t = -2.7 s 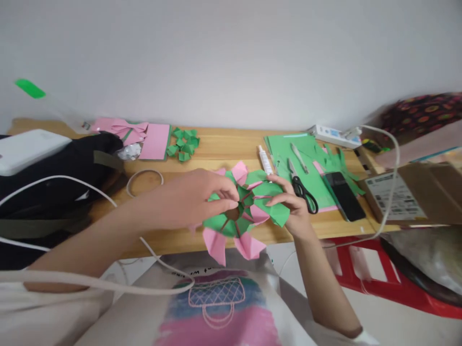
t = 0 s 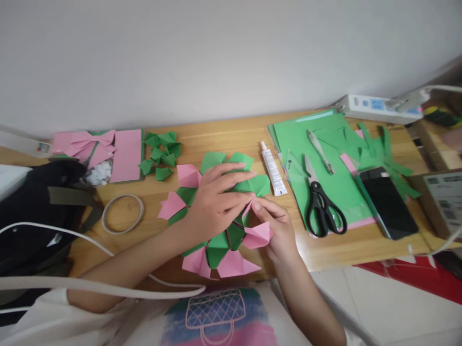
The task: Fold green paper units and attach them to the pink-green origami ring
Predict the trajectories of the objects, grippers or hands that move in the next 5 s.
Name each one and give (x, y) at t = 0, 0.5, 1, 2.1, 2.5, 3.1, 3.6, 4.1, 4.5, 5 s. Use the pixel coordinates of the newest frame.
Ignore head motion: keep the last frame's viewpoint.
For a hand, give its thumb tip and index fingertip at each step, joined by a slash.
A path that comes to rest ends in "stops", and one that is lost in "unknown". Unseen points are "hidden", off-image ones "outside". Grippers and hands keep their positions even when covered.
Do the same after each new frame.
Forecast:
pink-green origami ring: (219, 213) (213, 218) (204, 226) (194, 236) (195, 218) (215, 219) (220, 219) (221, 217) (219, 220) (216, 217)
left hand: (250, 193)/(255, 202) (238, 205)/(241, 194) (232, 209)/(238, 195) (215, 230)/(215, 237) (131, 238)/(150, 234) (164, 238)/(172, 216) (232, 251)/(244, 235) (234, 240)/(247, 228) (235, 245)/(245, 236) (228, 252)/(237, 245)
right hand: (252, 203)/(247, 201) (265, 206)/(266, 187) (241, 216)/(239, 206) (210, 240)/(217, 228) (235, 223)/(239, 210) (246, 262)/(243, 238) (248, 263)/(243, 243) (268, 249)/(259, 244) (260, 243)/(253, 246) (241, 255)/(242, 255)

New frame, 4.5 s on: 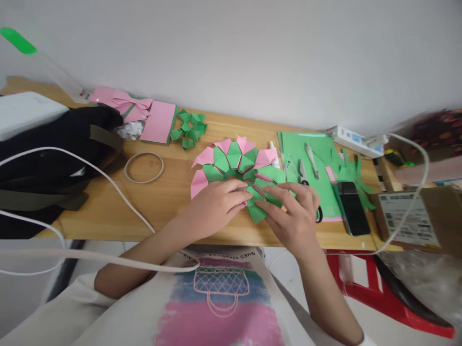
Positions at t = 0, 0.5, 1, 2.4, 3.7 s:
left hand: (245, 199)/(251, 198) (237, 206)/(243, 205) (243, 203)/(243, 191) (233, 203)/(242, 203) (220, 208)/(226, 199)
right hand: (265, 201)/(258, 204) (251, 204)/(249, 207) (245, 195)/(245, 186) (252, 200)/(244, 199) (273, 209)/(276, 190)

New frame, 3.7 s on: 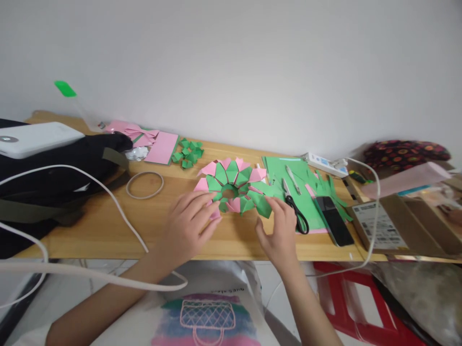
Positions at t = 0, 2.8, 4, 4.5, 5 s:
pink-green origami ring: (232, 190) (228, 178) (234, 162) (212, 161) (221, 163)
left hand: (217, 214)/(222, 205) (236, 192)/(229, 196) (210, 157)/(232, 170) (190, 151)/(200, 155) (201, 152)/(205, 153)
right hand: (264, 216)/(264, 197) (239, 209)/(232, 198) (221, 193)/(203, 176) (251, 178)/(248, 171) (246, 179)/(238, 174)

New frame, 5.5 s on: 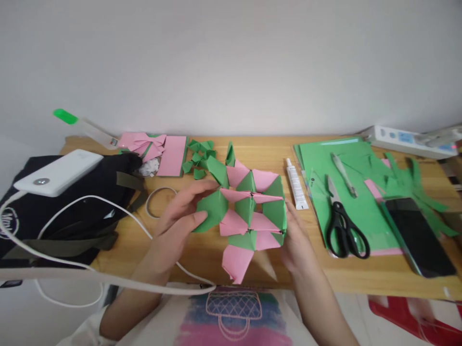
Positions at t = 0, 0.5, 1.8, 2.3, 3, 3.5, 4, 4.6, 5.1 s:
pink-green origami ring: (245, 208) (247, 214) (246, 178) (249, 192) stops
folded green paper unit: (199, 174) (199, 174) (199, 174) (199, 174) (199, 174) (199, 174) (201, 172) (199, 229) (222, 276)
left hand: (208, 212)/(213, 186) (241, 237)/(233, 189) (239, 221)/(278, 200) (207, 217)/(214, 208) (170, 223)/(184, 218) (191, 187)/(194, 185) (197, 183)/(201, 173) (197, 233)/(201, 218) (215, 265)/(220, 267)
right hand: (278, 202)/(273, 194) (280, 206)/(278, 196) (275, 193)/(262, 193) (298, 213)/(288, 214) (309, 259)/(292, 258) (225, 263)/(221, 261) (231, 266)/(224, 260) (233, 282)/(226, 258) (226, 276)/(233, 269)

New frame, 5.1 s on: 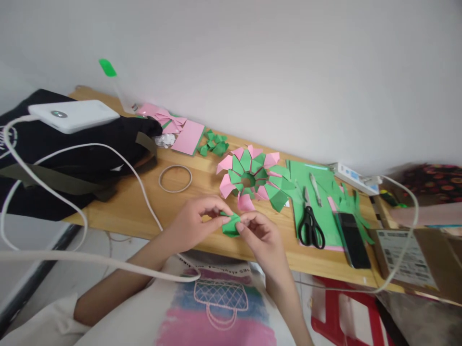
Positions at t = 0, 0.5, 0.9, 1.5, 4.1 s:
pink-green origami ring: (250, 180) (251, 179) (254, 174) (257, 171) (276, 151)
folded green paper unit: (232, 226) (252, 226) (261, 207) (263, 209) (277, 148)
left hand: (228, 216)/(231, 219) (221, 193)/(234, 187) (245, 187)/(247, 192) (247, 185)/(252, 184) (274, 143)/(293, 120)
right hand: (237, 223)/(238, 225) (253, 224)/(254, 228) (260, 204)/(257, 205) (265, 203)/(262, 210) (290, 157)/(294, 139)

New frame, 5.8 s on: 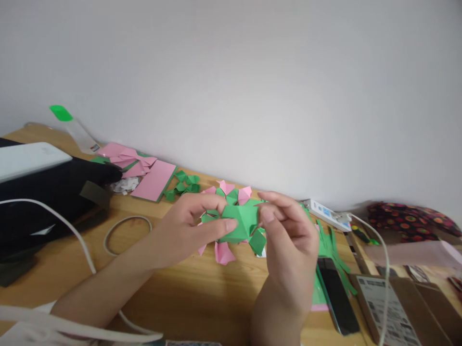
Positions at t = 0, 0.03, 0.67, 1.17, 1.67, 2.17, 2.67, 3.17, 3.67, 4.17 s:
folded green paper unit: (240, 220) (239, 220) (236, 221) (232, 221) (231, 222) (230, 223) (227, 227) (222, 230) (217, 235) (226, 239)
right hand: (264, 208)/(263, 196) (262, 211)/(263, 196) (250, 222)/(252, 200) (244, 223)/(243, 201) (243, 221)/(241, 208) (247, 221)/(247, 213) (247, 230)/(245, 220) (243, 234)/(236, 229) (243, 239)/(225, 233) (245, 224)/(246, 253)

